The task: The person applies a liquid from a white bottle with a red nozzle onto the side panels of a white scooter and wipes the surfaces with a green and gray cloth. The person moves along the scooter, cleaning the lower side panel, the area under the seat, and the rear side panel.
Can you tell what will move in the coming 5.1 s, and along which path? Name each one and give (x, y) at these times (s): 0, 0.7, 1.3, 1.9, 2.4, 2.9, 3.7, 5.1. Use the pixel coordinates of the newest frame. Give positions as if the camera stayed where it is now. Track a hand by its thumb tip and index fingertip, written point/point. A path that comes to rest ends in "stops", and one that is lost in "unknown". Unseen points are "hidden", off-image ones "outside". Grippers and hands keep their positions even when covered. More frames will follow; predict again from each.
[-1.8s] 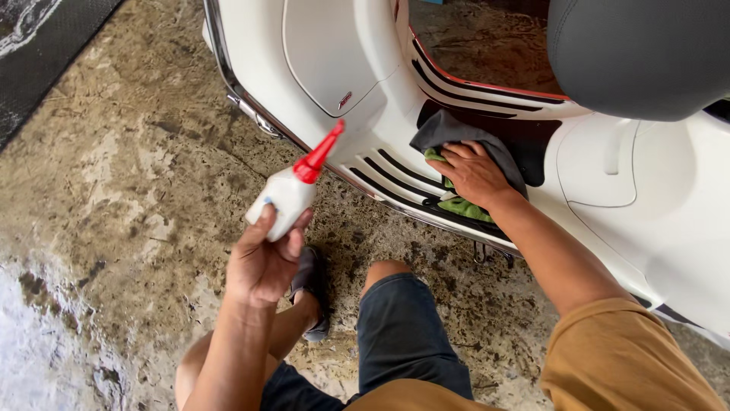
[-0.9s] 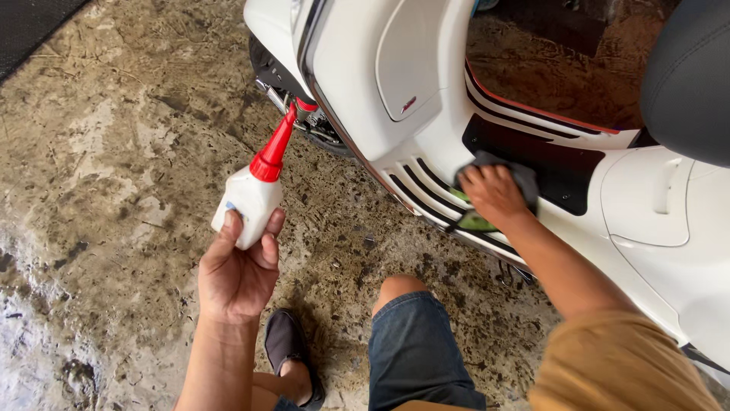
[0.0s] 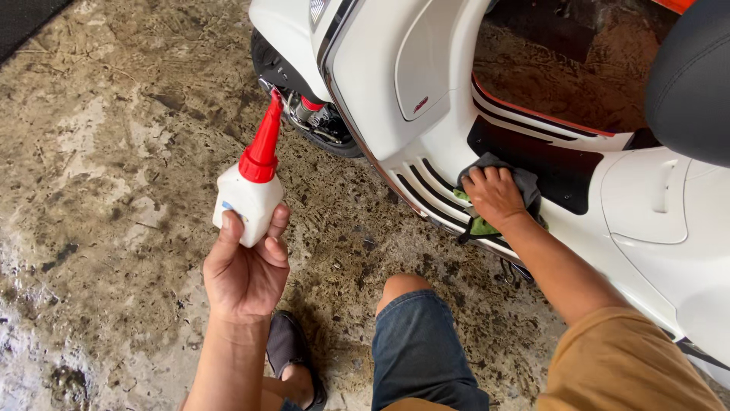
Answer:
white bottle with red nozzle: (251, 192) (268, 191) (292, 185) (277, 192) (281, 178) (280, 176) (257, 194) (280, 163)
green and gray cloth: (500, 196) (497, 196) (461, 172) (457, 185) (491, 208) (514, 225) (418, 191) (467, 250)
left hand: (227, 216)/(255, 187) (241, 215)/(267, 187) (265, 208)/(292, 179) (252, 214)/(278, 186) (256, 200)/(281, 172) (257, 200)/(283, 171) (233, 219)/(260, 184) (262, 186)/(284, 161)
right hand: (466, 180)/(459, 173) (463, 190)/(458, 179) (443, 155)/(429, 145) (423, 177)/(422, 159) (444, 196)/(442, 189) (459, 199)/(463, 195) (406, 176)/(408, 167) (476, 249)/(473, 239)

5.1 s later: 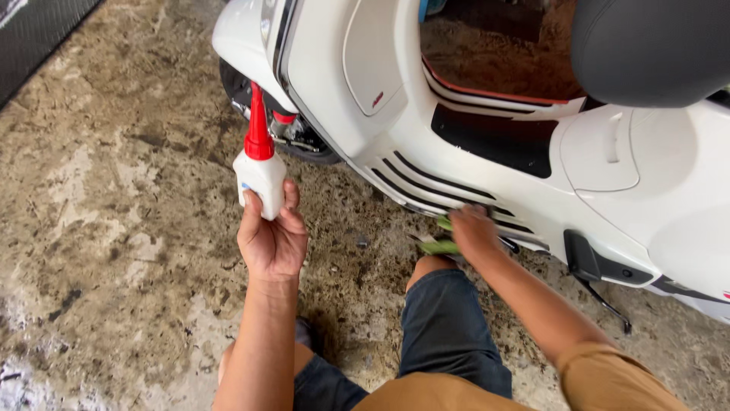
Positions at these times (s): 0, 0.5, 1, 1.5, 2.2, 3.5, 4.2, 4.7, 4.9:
white bottle with red nozzle: (260, 169) (224, 181) (211, 179) (224, 165) (230, 187) (293, 186) (364, 175) (364, 206) (356, 219)
green and gray cloth: (454, 229) (466, 176) (396, 134) (373, 19) (399, 24) (448, 175) (602, 198) (566, 191) (576, 219)
left hand: (245, 192)/(264, 167) (210, 209)/(231, 179) (195, 205)/(216, 174) (209, 190)/(228, 161) (216, 209)/(238, 178) (277, 205)/(296, 176) (349, 185)/(366, 169) (351, 215)/(369, 196) (342, 229)/(358, 207)
right hand: (461, 227)/(457, 218) (485, 131)/(492, 130) (388, 121)/(409, 115) (328, 24)/outside outside (437, 162)/(413, 140) (570, 166)/(590, 140) (561, 153)/(584, 126) (569, 200)/(580, 173)

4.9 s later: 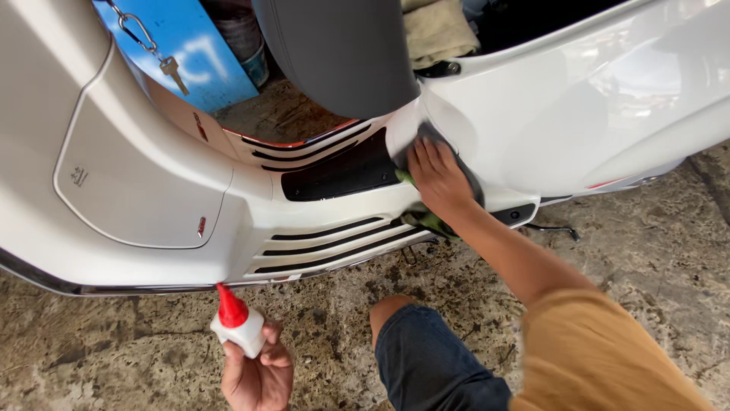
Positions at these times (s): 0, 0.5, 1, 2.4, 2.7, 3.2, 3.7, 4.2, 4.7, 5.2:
white bottle with red nozzle: (237, 324) (300, 264) (374, 207) (493, 120) (556, 91) (725, 3) outside (464, 82) (438, 60) outside
green and gray cloth: (439, 183) (682, 111) outside (694, 123) (692, 151) outside outside (704, 90) (535, 134) (573, 126)
left hand: (224, 345)/(236, 310) (286, 284)/(302, 252) (355, 224)/(371, 198) (469, 134)/(472, 114) (542, 101)/(521, 66) (695, 23)/outside (641, 13)/outside (449, 96)/(445, 88) (424, 96)/(427, 72) outside
right hand: (424, 172)/(415, 146) outside outside outside outside outside outside (670, 79)/(694, 31) (509, 127)/(491, 92) (544, 127)/(535, 85)

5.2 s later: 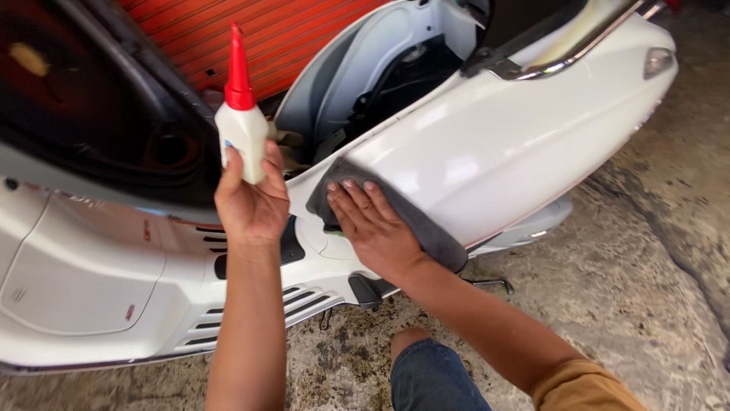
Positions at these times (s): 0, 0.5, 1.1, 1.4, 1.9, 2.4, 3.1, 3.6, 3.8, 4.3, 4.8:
white bottle with red nozzle: (242, 126) (250, 105) (288, 116) (296, 115) (293, 118) (298, 117) (291, 120) (300, 121) (298, 120) (303, 117) (284, 126)
green and gray cloth: (382, 217) (395, 211) (475, 182) (486, 192) (448, 199) (420, 225) (403, 221) (398, 220) (405, 263) (392, 268) (394, 308)
left hand: (228, 152)/(244, 133) (237, 125)/(256, 111) (269, 131)/(286, 119) (274, 129)/(295, 118) (272, 131)/(292, 119) (276, 130)/(294, 119) (272, 134)/(288, 123) (278, 131)/(296, 124) (277, 131)/(296, 122) (282, 126)/(301, 120) (258, 139)/(286, 122)
right hand: (359, 220)/(339, 192) (372, 220)/(370, 189) (491, 133)/(504, 92) (499, 155)/(507, 110) (454, 175)/(456, 138) (408, 222)/(402, 182) (382, 235)/(369, 200) (374, 222)/(369, 182) (398, 262)/(363, 229) (358, 272)/(336, 243) (429, 281)/(420, 265)

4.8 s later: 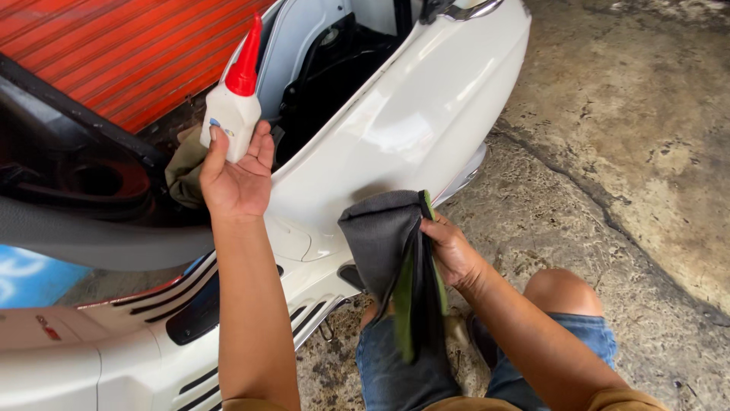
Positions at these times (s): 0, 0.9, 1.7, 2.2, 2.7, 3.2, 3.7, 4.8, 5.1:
white bottle with red nozzle: (233, 111) (402, 193) (248, 57) (238, 80) (239, 81) (237, 82) (243, 81) (244, 87) (243, 89)
green and gray cloth: (397, 257) (408, 216) (426, 110) (444, 107) (396, 157) (361, 217) (320, 222) (359, 229) (423, 182)
left hand: (211, 128)/(229, 109) (369, 200)/(374, 176) (229, 82)/(239, 69) (222, 101)/(235, 91) (221, 98)/(235, 89) (220, 100)/(233, 92) (223, 101)/(239, 93) (225, 103)/(242, 88) (225, 104)/(242, 88)
right hand: (420, 218)/(405, 210) (404, 237)/(420, 206) (381, 119)/(405, 65) (388, 92)/(439, 45) (381, 154)/(383, 113) (340, 238)/(326, 199) (307, 238)/(276, 223) (336, 232)/(332, 199) (405, 172)/(440, 137)

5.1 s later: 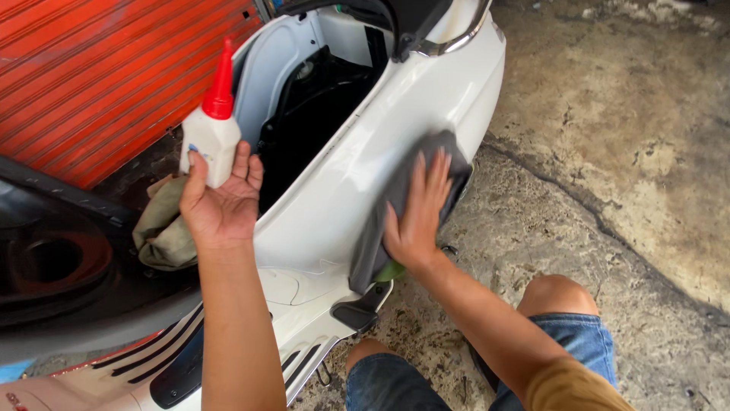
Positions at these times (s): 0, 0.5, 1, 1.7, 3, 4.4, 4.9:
white bottle with red nozzle: (211, 134) (208, 137) (207, 131) (204, 138) (200, 138) (208, 122) (156, 132)
green and gray cloth: (408, 211) (387, 243) (331, 254) (362, 190) (422, 138) (364, 162) (315, 213)
left hand: (192, 152)/(211, 131) (188, 155)/(210, 134) (188, 151)/(208, 132) (187, 157)/(205, 135) (183, 158)/(202, 137) (190, 145)/(206, 127) (127, 152)/(151, 128)
right hand: (389, 202)/(422, 164) (364, 246)/(380, 206) (327, 264)/(304, 244) (351, 193)/(380, 141) (419, 90)/(455, 53) (328, 168)/(339, 107) (279, 233)/(268, 216)

